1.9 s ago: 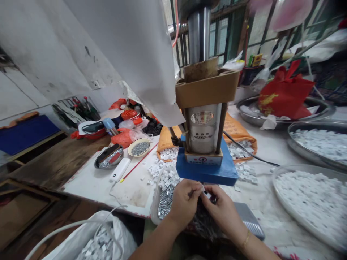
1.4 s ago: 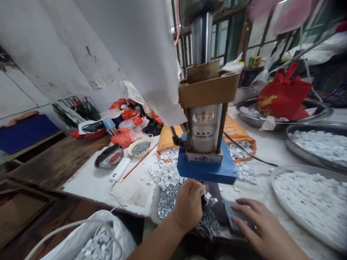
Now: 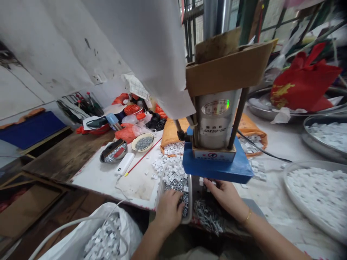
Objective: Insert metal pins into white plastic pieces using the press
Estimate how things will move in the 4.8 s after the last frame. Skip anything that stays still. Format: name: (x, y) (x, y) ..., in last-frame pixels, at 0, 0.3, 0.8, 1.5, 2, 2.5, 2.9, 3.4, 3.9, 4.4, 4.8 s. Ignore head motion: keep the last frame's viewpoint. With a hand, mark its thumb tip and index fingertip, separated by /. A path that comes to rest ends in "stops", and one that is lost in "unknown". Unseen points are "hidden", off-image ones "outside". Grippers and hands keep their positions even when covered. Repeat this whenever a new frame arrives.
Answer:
white plastic square piece: hidden hidden hidden hidden hidden hidden hidden hidden (216, 200) (211, 203) (213, 207)
small metal pin: hidden hidden hidden (212, 208) (211, 211) (214, 211) (202, 200) (202, 201) (212, 204) hidden hidden
left hand: (182, 202)/(185, 196) (183, 202)/(187, 203) (179, 200)/(185, 201) (210, 210)/(211, 208) (210, 209)/(208, 206) (211, 215)/(214, 215) (199, 200)/(202, 203) (198, 201)/(199, 204) (207, 206)/(215, 211) (206, 208)/(207, 203) (209, 214)/(221, 208)
right hand: (205, 179)/(204, 185) (203, 185)/(204, 189) (217, 207)/(217, 212) (216, 205)/(216, 209) (212, 208)/(212, 211) (213, 207)/(213, 207) (227, 200)/(221, 196) (231, 173)/(229, 174) (216, 202)/(212, 198) (213, 205)/(209, 199) (210, 203)/(209, 206)

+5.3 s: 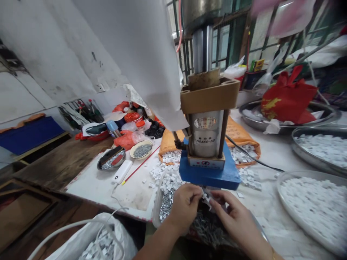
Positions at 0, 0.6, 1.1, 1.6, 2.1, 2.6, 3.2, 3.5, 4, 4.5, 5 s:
white plastic square piece: (205, 196) (205, 192) (206, 195) (206, 193) (198, 190) hidden hidden hidden hidden hidden hidden
small metal pin: hidden hidden hidden hidden hidden hidden (193, 210) (208, 219) (209, 221) (202, 214) (201, 212)
left hand: (198, 192)/(204, 193) (200, 192)/(205, 192) (201, 196)/(208, 197) (202, 197)/(203, 196) (190, 187)/(195, 191) (180, 213)/(185, 216) (192, 214)/(191, 213) (208, 224)/(207, 222) (207, 223)/(212, 227) (196, 215)/(199, 216) (195, 214)/(199, 216)
right hand: (211, 198)/(209, 195) (204, 195)/(202, 194) (226, 217)/(223, 207) (231, 223)/(230, 216) (199, 198)/(201, 196) (206, 218)/(201, 217) (208, 215)/(209, 219) (209, 218)/(210, 218) (210, 218)/(211, 217) (210, 212)/(211, 217) (207, 216)/(209, 222)

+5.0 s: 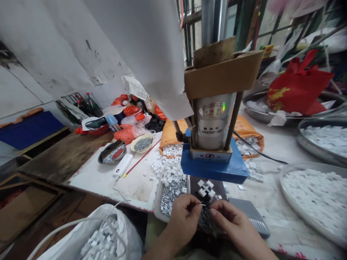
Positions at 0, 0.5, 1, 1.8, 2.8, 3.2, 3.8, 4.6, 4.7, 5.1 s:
small metal pin: (203, 205) (204, 207) (205, 208) (206, 209) (206, 211) (206, 211) (204, 206) (201, 204) (200, 205) (215, 208)
left hand: (197, 206)/(200, 209) (198, 208)/(202, 209) (199, 209)/(203, 211) (199, 210)/(203, 211) (200, 211)/(203, 212) (200, 213)/(204, 215) (199, 208)/(201, 209) (200, 205)/(198, 208) (197, 205)/(197, 207) (210, 210)/(215, 213)
right hand: (209, 209)/(211, 214) (210, 210)/(212, 216) (210, 210)/(212, 216) (210, 209)/(213, 217) (211, 209)/(213, 217) (211, 210)/(214, 217) (214, 205)/(216, 213) (219, 171)/(217, 169) (223, 172)/(222, 172) (218, 204)/(214, 199)

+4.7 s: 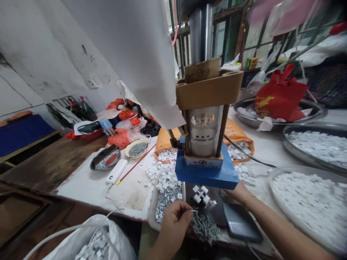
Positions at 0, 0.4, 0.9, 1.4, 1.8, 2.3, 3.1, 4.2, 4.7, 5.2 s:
white plastic square piece: hidden (211, 210) (206, 212) (204, 215) (210, 206) (198, 191) (204, 192) (199, 190) (195, 191) hidden
small metal pin: (195, 211) (209, 214) hidden hidden hidden hidden hidden hidden hidden hidden
left hand: (192, 211)/(192, 214) (204, 216)/(209, 219) (205, 221)/(205, 227) (200, 220)/(208, 216) (201, 208)/(211, 209) (194, 191)/(199, 190) (196, 196)/(202, 200) (195, 196)/(198, 190) (174, 199)/(179, 197) (176, 213)/(181, 216)
right hand: (216, 176)/(215, 176) (212, 209)/(209, 204) (208, 215)/(206, 209) (205, 214)/(201, 211) (207, 204)/(206, 198) (199, 200)/(195, 186) (238, 239)/(234, 227) (202, 193)/(201, 192) (200, 200)/(197, 193) (207, 211)/(209, 214)

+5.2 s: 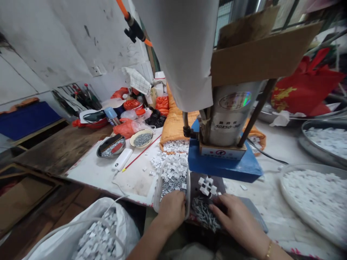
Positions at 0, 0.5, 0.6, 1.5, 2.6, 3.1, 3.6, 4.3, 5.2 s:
small metal pin: hidden hidden (194, 198) (213, 210) (216, 213) (212, 210) (211, 210) (213, 212) (213, 213)
left hand: (181, 202)/(186, 205) (180, 193)/(185, 192) (189, 198)/(194, 196) (209, 213)/(212, 216) (210, 211)/(215, 214) (205, 210)/(210, 212) (206, 210)/(209, 212) stops
right hand: (214, 203)/(215, 206) (219, 202)/(217, 198) (218, 202)/(216, 197) (216, 209)/(218, 207) (221, 198)/(222, 197) (231, 177)/(229, 174) (237, 180)/(234, 181) (234, 174)/(233, 173) (233, 171)/(232, 171)

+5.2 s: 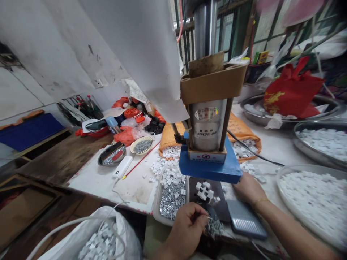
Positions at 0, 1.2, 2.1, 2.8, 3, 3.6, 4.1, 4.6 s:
white plastic square piece: hidden hidden hidden hidden hidden (216, 205) (207, 207) (210, 210)
small metal pin: (209, 217) (210, 220) (211, 221) (210, 222) (210, 222) (210, 204) hidden hidden
left hand: (204, 217)/(207, 218) (205, 219)/(210, 221) (206, 221)/(210, 224) (207, 222)/(211, 224) (208, 222)/(211, 224) (205, 204)/(209, 209) (209, 214)/(204, 208) (206, 217)/(215, 209)
right hand: (231, 175)/(230, 175) (233, 177)/(232, 178) (233, 178)/(232, 178) (233, 178)/(233, 179) (234, 177)/(233, 177) (217, 208)/(215, 202) (208, 213)/(206, 206) (206, 209)/(206, 209)

